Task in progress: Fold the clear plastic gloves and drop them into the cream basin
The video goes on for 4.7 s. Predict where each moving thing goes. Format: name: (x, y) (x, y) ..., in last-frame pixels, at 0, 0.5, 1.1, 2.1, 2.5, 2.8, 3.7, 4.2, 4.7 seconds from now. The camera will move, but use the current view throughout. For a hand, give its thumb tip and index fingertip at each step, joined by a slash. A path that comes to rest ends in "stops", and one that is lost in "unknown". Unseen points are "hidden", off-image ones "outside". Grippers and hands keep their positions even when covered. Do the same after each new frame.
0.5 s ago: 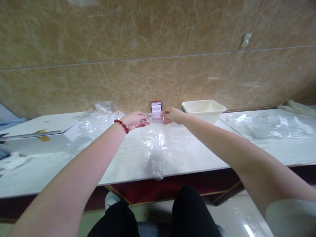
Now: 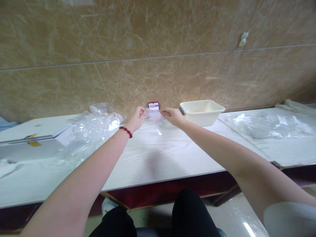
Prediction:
clear plastic glove: (155, 125) (160, 145) (161, 148) (156, 148) (156, 150) (156, 149) (157, 148) (157, 146) (160, 150)
left hand: (146, 114)/(146, 113) (153, 156)/(156, 156) (161, 161)/(162, 160) (165, 164)/(168, 156) (166, 163)/(166, 159) (165, 165)/(166, 157) (165, 163)/(168, 156) stops
right hand: (162, 113)/(159, 113) (168, 156)/(163, 155) (168, 157)/(163, 155) (157, 146)/(157, 147) (139, 147)/(141, 140) (136, 142)/(139, 135) (156, 138)/(160, 131) (166, 125)/(167, 126) (178, 140)/(179, 141)

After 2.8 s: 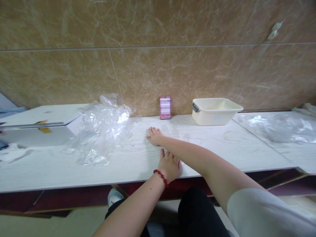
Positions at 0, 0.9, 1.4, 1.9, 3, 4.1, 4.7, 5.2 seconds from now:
clear plastic glove: (168, 145) (169, 144) (170, 142) (173, 146) (176, 146) stops
left hand: (180, 162)/(180, 154) (180, 160)/(182, 153) (180, 158)/(180, 150) (182, 159)/(181, 151) (179, 136)/(179, 137) (175, 143)/(177, 139) (174, 142)/(175, 138) (185, 147)/(183, 139)
right hand: (147, 136)/(149, 129) (167, 133)/(171, 127) (178, 121)/(179, 122) (191, 137)/(191, 138) (181, 133)/(179, 132) (189, 149)/(182, 141) stops

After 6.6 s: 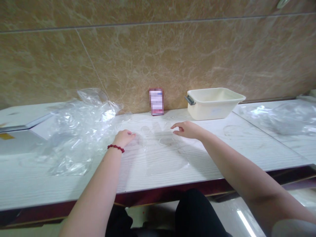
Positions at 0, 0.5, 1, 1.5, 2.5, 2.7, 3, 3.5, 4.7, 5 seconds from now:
left hand: (136, 135)/(132, 135) (142, 130)/(140, 131) (145, 130)/(144, 128) (143, 129)/(142, 127) (149, 144)/(149, 136) (148, 146)/(146, 137) (147, 143)/(146, 135) (148, 144)/(148, 138) (142, 136)/(142, 132) (148, 142)/(143, 134)
right hand: (175, 133)/(172, 130) (152, 135)/(150, 132) (154, 136)/(152, 128) (156, 136)/(149, 134) (158, 136)/(154, 134) (158, 136)/(154, 136) (156, 138)/(152, 135) (154, 137)/(149, 131) (156, 136)/(151, 134) (155, 138)/(150, 134)

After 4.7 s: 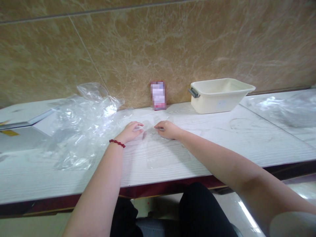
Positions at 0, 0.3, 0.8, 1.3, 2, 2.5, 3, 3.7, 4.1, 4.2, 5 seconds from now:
left hand: (144, 130)/(144, 127) (150, 137)/(145, 128) (147, 135)/(144, 132) (149, 137)/(148, 129) (148, 136)/(148, 128) (148, 139)/(146, 129) (149, 139)/(148, 131) (149, 140)/(147, 130) (148, 140)/(146, 130) (148, 140)/(146, 129) (147, 143)/(145, 129)
right hand: (158, 131)/(154, 129) (157, 132)/(152, 128) (157, 133)/(153, 130) (158, 131)/(154, 131) (158, 131)/(154, 129) (159, 130)/(156, 129) (162, 127)/(162, 129) (161, 130)/(159, 130) (161, 129)/(160, 131) (161, 129)/(159, 130) (155, 139)/(153, 131)

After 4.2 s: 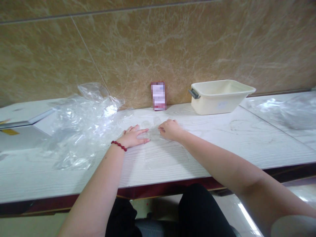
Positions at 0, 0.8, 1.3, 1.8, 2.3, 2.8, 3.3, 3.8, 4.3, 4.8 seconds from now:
clear plastic glove: (163, 145) (163, 145) (162, 142) (161, 142) (161, 148) (168, 159) (165, 168) (164, 159) (161, 148) (160, 146)
left hand: (148, 141)/(146, 130) (147, 143)/(145, 130) (145, 132)/(143, 125) (139, 129)/(141, 127) (153, 167)/(153, 152) (151, 169)/(154, 166) (148, 180)/(151, 173) (149, 165)/(153, 164) (149, 143)/(148, 146) (147, 142)/(147, 143)
right hand: (161, 130)/(160, 130) (155, 140)/(153, 132) (164, 123)/(162, 119) (170, 148)/(168, 146) (174, 160)/(175, 159) (198, 192)/(182, 157) (182, 178)/(168, 166) (183, 161)/(175, 161) (172, 138)/(174, 139) (172, 137)/(175, 138)

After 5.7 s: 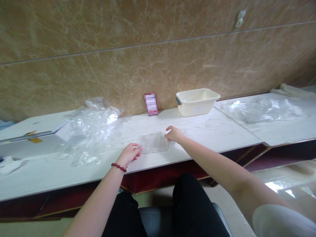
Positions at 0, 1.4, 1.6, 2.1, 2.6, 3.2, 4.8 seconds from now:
left hand: (143, 146)/(139, 146) (144, 148)/(141, 143) (145, 148)/(142, 143) (146, 148)/(143, 142) (146, 147)/(146, 142) (147, 147)/(148, 142) (141, 137)/(139, 134)
right hand: (165, 136)/(166, 131) (167, 138)/(166, 131) (168, 138)/(165, 132) (169, 132)/(167, 127) (167, 129)/(165, 127) (151, 143)/(152, 135) (150, 146)/(153, 135)

